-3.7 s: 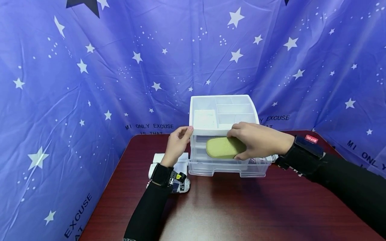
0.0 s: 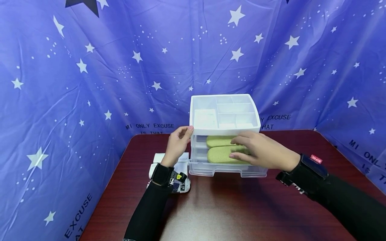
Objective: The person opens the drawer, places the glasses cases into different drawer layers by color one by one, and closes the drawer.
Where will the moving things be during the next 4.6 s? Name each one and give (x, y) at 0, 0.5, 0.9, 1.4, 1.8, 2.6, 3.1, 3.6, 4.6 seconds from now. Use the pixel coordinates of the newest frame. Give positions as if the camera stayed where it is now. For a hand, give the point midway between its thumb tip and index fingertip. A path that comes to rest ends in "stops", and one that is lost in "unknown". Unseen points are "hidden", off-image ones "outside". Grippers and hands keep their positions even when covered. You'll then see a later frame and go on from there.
right hand: (237, 153) (236, 156) (233, 161) (230, 166) (232, 168) (237, 168) (237, 167) (236, 167) (235, 164)

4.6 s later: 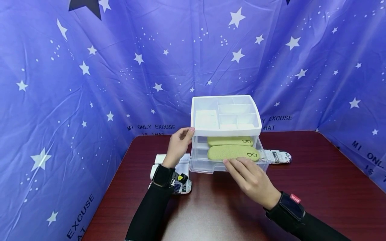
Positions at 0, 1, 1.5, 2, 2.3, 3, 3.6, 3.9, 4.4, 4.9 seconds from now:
green glasses case: (233, 153) (233, 147) (233, 144) (232, 142) (231, 141) (231, 139) (230, 138) (230, 137) hidden hidden
clear plastic drawer: (229, 159) (228, 154) (228, 151) (228, 149) (228, 148) (227, 146) (226, 144) stops
right hand: (236, 165) (233, 159) (234, 154) (232, 151) (231, 150) (230, 146) (231, 143) stops

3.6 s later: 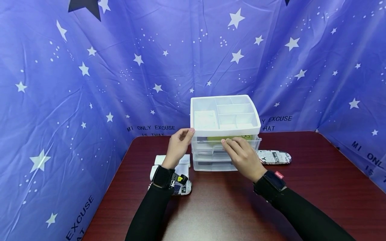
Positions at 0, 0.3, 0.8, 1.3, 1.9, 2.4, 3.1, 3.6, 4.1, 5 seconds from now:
right hand: (231, 144) (230, 143) (230, 141) (230, 141) (230, 140) (230, 140) (228, 144) (228, 151) stops

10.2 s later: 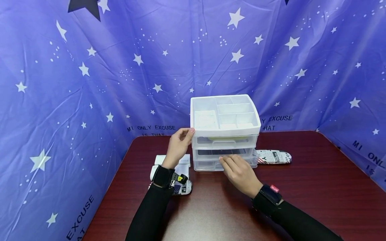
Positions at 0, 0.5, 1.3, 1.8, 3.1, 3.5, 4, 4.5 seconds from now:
clear plastic drawer: (226, 161) (226, 162) (226, 164) (226, 166) (227, 170) stops
right hand: (228, 161) (228, 164) (228, 166) (229, 168) (229, 174) (230, 175) stops

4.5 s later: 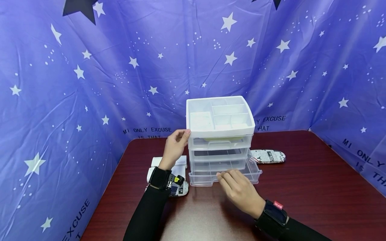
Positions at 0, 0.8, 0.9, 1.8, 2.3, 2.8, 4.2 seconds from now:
right hand: (226, 177) (226, 180) (227, 180) (226, 183) (228, 182) (248, 163) (267, 154)

